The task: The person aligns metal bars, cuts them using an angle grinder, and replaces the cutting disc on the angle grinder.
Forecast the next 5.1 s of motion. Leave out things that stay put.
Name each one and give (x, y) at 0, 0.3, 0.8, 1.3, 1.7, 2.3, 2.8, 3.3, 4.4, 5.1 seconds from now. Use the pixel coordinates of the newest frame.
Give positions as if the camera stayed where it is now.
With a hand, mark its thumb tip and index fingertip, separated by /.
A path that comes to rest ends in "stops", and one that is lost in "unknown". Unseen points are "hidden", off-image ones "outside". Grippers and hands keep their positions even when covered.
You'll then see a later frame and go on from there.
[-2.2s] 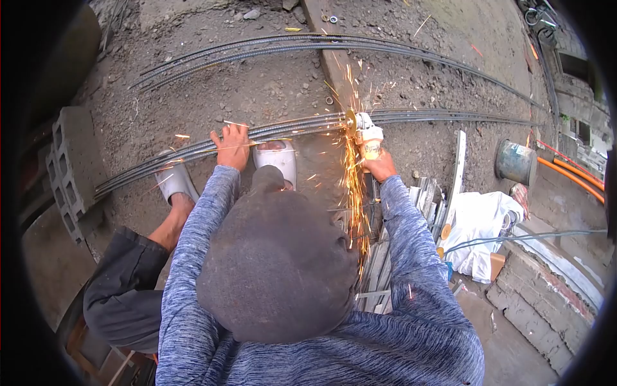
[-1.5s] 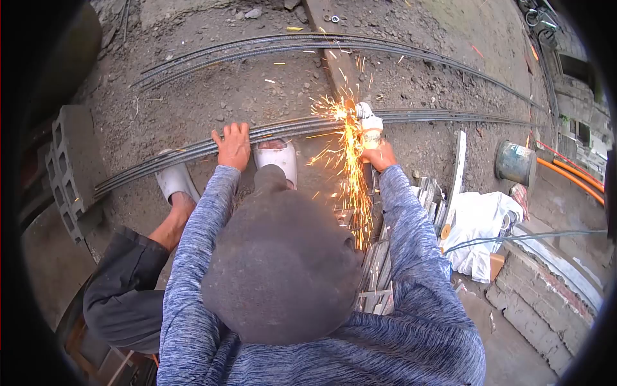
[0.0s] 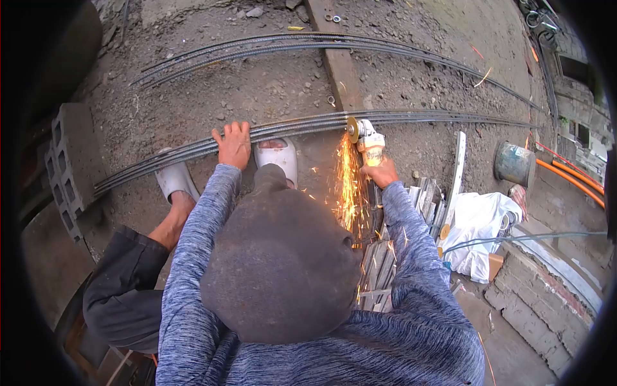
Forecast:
yellow angle grinder: (371, 148) (371, 147) (370, 134) (370, 132) (370, 137) (369, 129) (371, 139) (371, 141) (371, 144) (369, 130)
right hand: (363, 170)/(369, 162) (363, 167)/(369, 161) (361, 154)/(367, 149) (361, 151)/(366, 147) (362, 157)/(367, 152) (360, 149)/(365, 146) (363, 158)/(368, 153) (363, 160)/(368, 156) (362, 165)/(368, 161) (360, 151)/(365, 148)

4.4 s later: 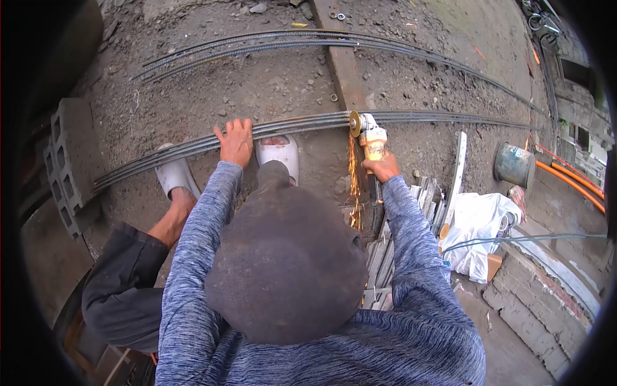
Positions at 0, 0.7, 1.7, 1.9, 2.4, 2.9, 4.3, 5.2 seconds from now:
yellow angle grinder: (373, 143) (371, 129) (373, 130) (373, 135) (373, 132) (373, 140) (373, 141) (374, 135)
right hand: (364, 164)/(370, 159) (363, 149)/(367, 147) (363, 150)/(368, 149) (364, 157)/(370, 154) (364, 152)/(368, 149) (365, 162)/(371, 158) (364, 162)/(369, 159) (365, 156)/(370, 154)

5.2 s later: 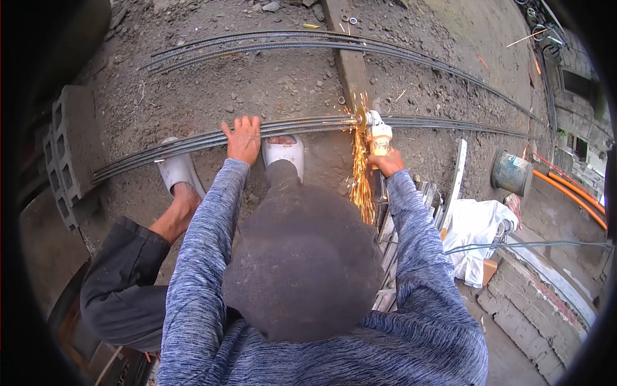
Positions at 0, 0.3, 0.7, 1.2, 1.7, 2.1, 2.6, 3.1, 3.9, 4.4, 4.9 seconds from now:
yellow angle grinder: (380, 139) (379, 136) (379, 143) (379, 136) (379, 141) (378, 135) (379, 140) (378, 143) (384, 158) (466, 203) (482, 245)
left hand: (252, 128)/(254, 123) (252, 128)/(254, 123) (252, 129)/(254, 123) (252, 128)/(255, 122) (253, 127)/(255, 123) (254, 127)/(255, 123) (253, 127)/(254, 123) (253, 128)/(255, 123) (250, 133)/(249, 118) (484, 327)/(496, 296) (429, 296)/(425, 291)
right hand: (370, 159)/(375, 157) (370, 156)/(374, 155) (370, 162)/(376, 159) (369, 157)/(374, 155) (369, 161)/(375, 160) (369, 154)/(374, 152) (370, 160)/(375, 158) (370, 162)/(374, 161) (374, 177)/(378, 174) (466, 214)/(453, 197) (483, 233)/(474, 214)

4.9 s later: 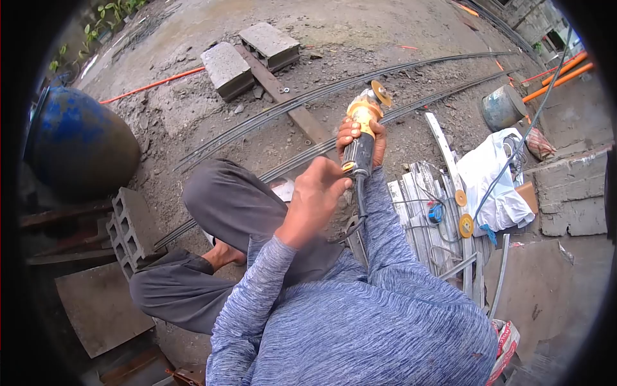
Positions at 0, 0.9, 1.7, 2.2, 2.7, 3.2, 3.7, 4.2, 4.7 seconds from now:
yellow angle grinder: (362, 124) (365, 124) (356, 131) (383, 165) (380, 169) (372, 160) stops
left hand: (350, 182)/(336, 177) (361, 193)/(345, 154) (356, 200)/(351, 165) (346, 195)/(340, 177) (354, 196)/(347, 180) (336, 222)/(341, 184) (157, 180)/(158, 174) (151, 170)/(146, 161) (176, 175)/(172, 170)
right hand: (376, 122)/(352, 118) (342, 141)/(362, 137) (343, 158)/(369, 138) (376, 166)/(373, 167) (374, 170)/(374, 170) (372, 157)/(367, 161) (367, 164)/(365, 168) (362, 189)/(368, 188) (359, 266)/(344, 265)

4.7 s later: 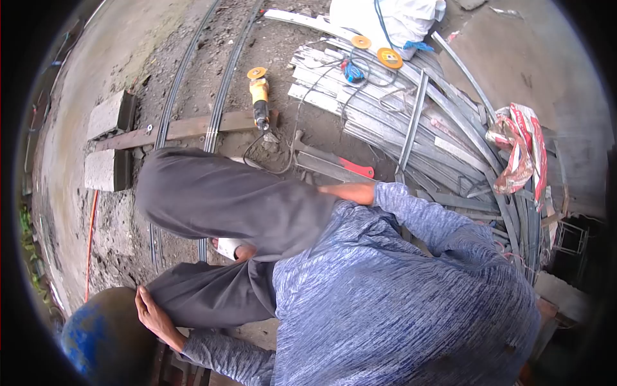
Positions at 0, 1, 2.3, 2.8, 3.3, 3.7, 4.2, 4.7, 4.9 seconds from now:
black power cord with plug: (288, 154) (288, 154) (383, 96) (357, 103) (341, 118) (355, 138) stops
white extension socket with pink wire: hidden hidden (415, 149) (396, 159) (387, 173) (397, 162) (398, 168) stops
left hand: (140, 289)/(139, 286) (150, 248)/(151, 253) (161, 169)/(151, 152) (400, 157)/(388, 146) (383, 154)/(375, 153) (372, 133)/(370, 145) (375, 136)/(372, 147) (382, 141)/(373, 151) (380, 140)/(371, 151)
right hand: (323, 187)/(313, 197) (401, 174)/(407, 168) (367, 50)/(362, 57) (333, 47)/(331, 54) (321, 58)/(320, 68) (402, 178)/(399, 191) (400, 170)/(395, 169) (397, 168)/(393, 167) (397, 166)/(392, 166)

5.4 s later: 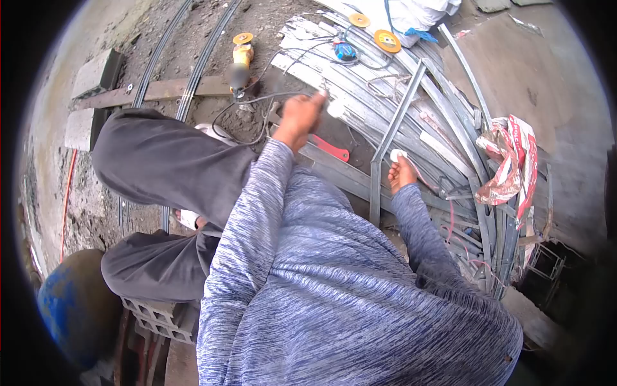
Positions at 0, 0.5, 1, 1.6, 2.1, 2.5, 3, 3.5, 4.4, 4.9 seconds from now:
yellow angle grinder: (242, 61) (242, 61) (242, 61) (240, 61) (206, 46) (43, 139) (115, 280) (131, 267) (137, 278) (140, 274)
black power cord with plug: (307, 96) (326, 137) (224, 93) hidden hidden hidden hidden hidden hidden hidden
left hand: (327, 93)/(320, 107) (344, 153)/(332, 149) (315, 123)/(314, 114) (121, 303)/(123, 275) (108, 299)/(109, 270) (41, 260)/(47, 207) (99, 297)/(97, 264) (111, 277)/(113, 240) (119, 285)/(124, 243) (122, 282)/(129, 242)
right hand: (401, 154)/(395, 160) (341, 126)/(330, 138) (327, 132)/(324, 136) (228, 66)/(254, 61) (210, 52)/(207, 56) (49, 135)/(54, 156) (125, 278)/(135, 277) (139, 278)/(156, 268) (103, 260)/(104, 240) (84, 224)/(111, 241)

